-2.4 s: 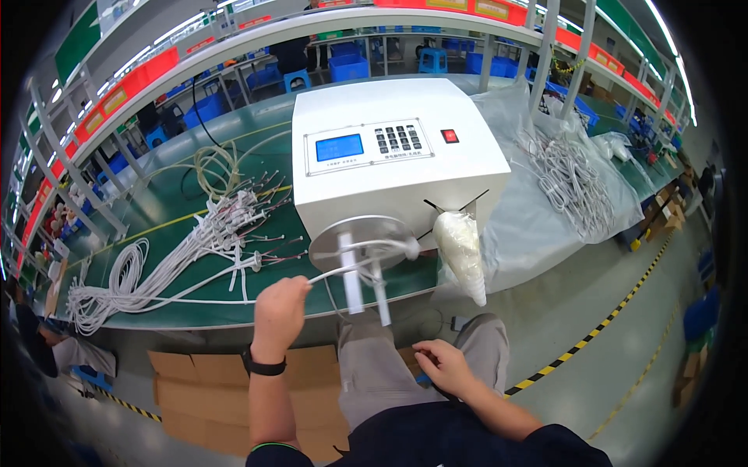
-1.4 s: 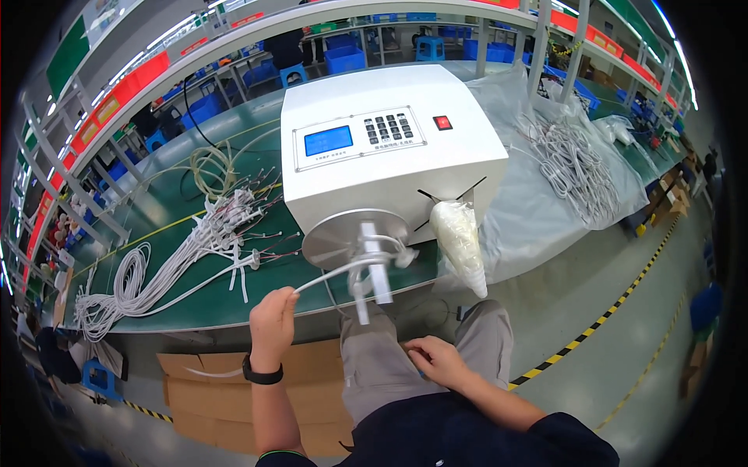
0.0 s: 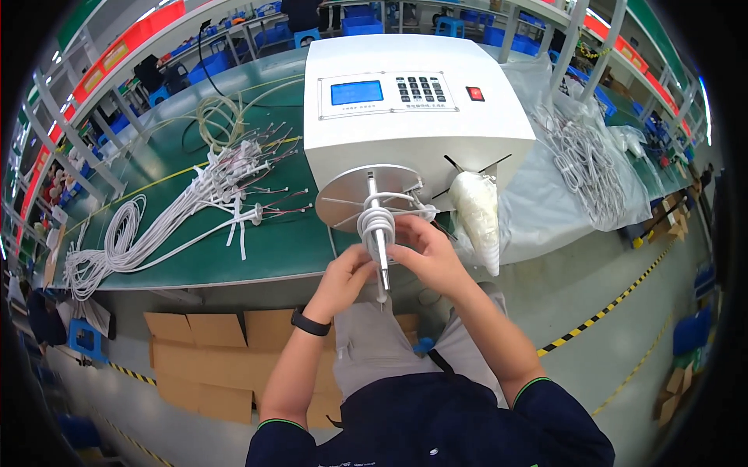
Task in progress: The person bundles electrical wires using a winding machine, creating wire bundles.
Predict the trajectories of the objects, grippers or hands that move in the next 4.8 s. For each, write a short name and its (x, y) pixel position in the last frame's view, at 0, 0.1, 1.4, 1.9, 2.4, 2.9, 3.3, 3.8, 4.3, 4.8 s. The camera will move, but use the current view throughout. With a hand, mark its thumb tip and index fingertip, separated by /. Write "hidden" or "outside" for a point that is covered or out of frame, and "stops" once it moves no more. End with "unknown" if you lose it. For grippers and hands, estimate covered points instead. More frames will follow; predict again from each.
white electrical cable: (376, 226) (376, 226) (376, 231) (379, 230) (380, 229) (383, 226) (385, 224) (391, 218) (386, 235) (381, 251)
left hand: (372, 265)/(376, 264) (371, 264)/(375, 259) (354, 243)/(359, 234) (391, 256)/(371, 215) (401, 249)/(370, 217) (401, 240)/(379, 218) (402, 234)/(383, 214) (406, 233)/(391, 222) (410, 237)/(396, 218) (361, 243)/(371, 232)
right hand: (389, 249)/(385, 221) (385, 252)/(380, 223) (399, 231)/(396, 223) (411, 235)/(409, 222) (411, 245)/(409, 231) (416, 256)/(411, 243) (404, 277)/(394, 263) (405, 289)/(387, 269) (373, 252)/(367, 245) (363, 226)/(355, 218)

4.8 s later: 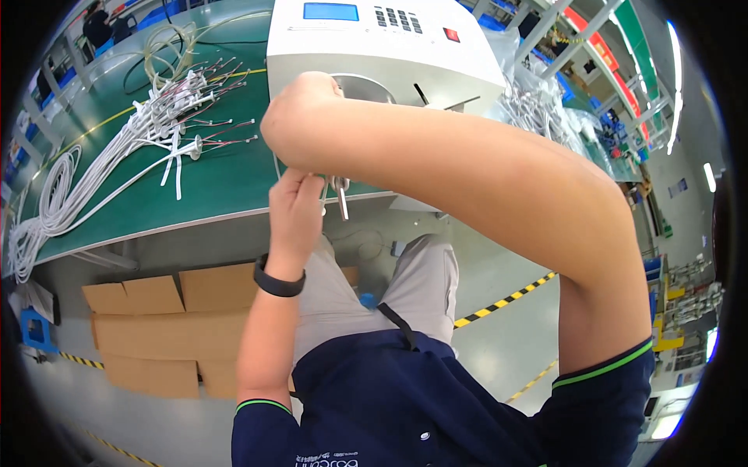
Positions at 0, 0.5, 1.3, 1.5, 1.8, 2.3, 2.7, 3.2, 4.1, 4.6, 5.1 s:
white electrical cable: (337, 183) (313, 165) (306, 166) (307, 162) (323, 157) (333, 253) (437, 250) (477, 215) (469, 195) (484, 196) (482, 200)
left hand: (313, 173)/(326, 162) (307, 196)/(307, 162) (323, 187)/(311, 168) (319, 186)/(310, 166) (325, 174)/(314, 161) (341, 250)/(339, 214) (430, 178)/(444, 172) (476, 161)/(482, 158) (457, 143)/(480, 139) (478, 145)/(494, 139) (476, 151)/(491, 142)
right hand: (318, 153)/(309, 145) (332, 153)/(315, 153) (325, 202)/(333, 165) (320, 229)/(340, 168) (375, 163)/(390, 119) (401, 195)/(381, 185) (511, 214)/(499, 196) (473, 277)/(449, 273) (464, 251)/(450, 254) (493, 226)/(472, 219) (485, 242)/(472, 228)

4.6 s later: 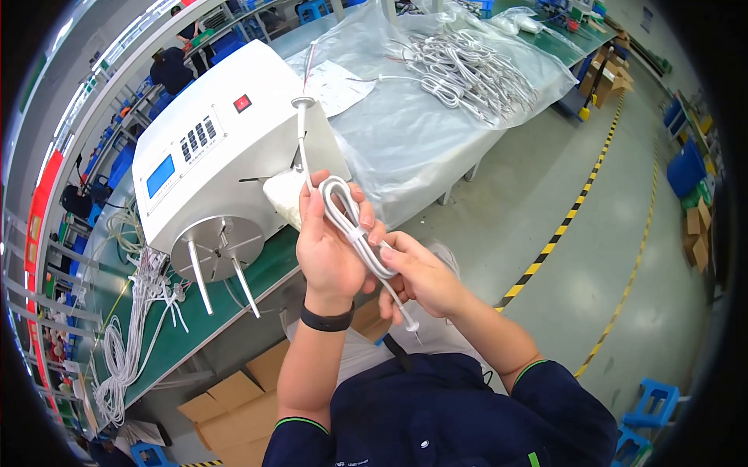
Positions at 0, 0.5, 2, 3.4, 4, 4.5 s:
white electrical cable: (355, 232) (355, 238) (417, 250) hidden hidden hidden
left hand: (309, 194)/(324, 173) (313, 201)/(322, 179) (400, 219)/(402, 192) (187, 391)/(180, 386) (163, 326)/(161, 321) (175, 356)/(170, 351)
right hand: (389, 253)/(372, 251) (388, 273)/(376, 261) (433, 236)/(411, 248) (390, 295)/(378, 293) (326, 369)/(317, 365) (188, 354)/(179, 350)

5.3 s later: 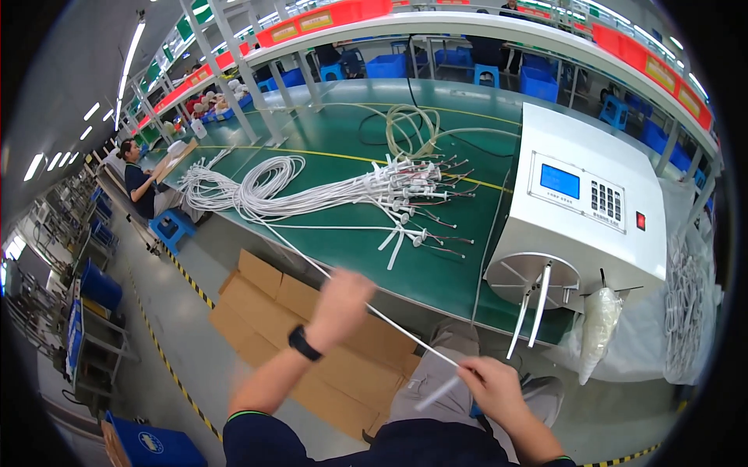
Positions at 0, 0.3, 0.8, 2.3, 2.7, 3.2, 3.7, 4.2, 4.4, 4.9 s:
white electrical cable: (327, 277) (349, 300) (359, 338) (520, 291) (517, 285) (503, 295) (492, 301) (493, 302) (502, 303) (520, 308)
left hand: (359, 295)/(366, 285) (494, 400)/(515, 381) (514, 438)/(545, 418) (516, 294)/(514, 290) (505, 291)/(506, 289) (494, 306)/(496, 304) (476, 312)/(479, 312) (472, 308)/(473, 308) (465, 296)/(467, 293) (471, 293)/(476, 290)
right hand: (460, 371)/(463, 365) (526, 401)/(532, 393) (545, 435)/(554, 426) (557, 305)/(565, 299) (512, 318)/(521, 292) (514, 298)/(507, 297) (521, 329)/(528, 312) (530, 385)/(532, 377) stops

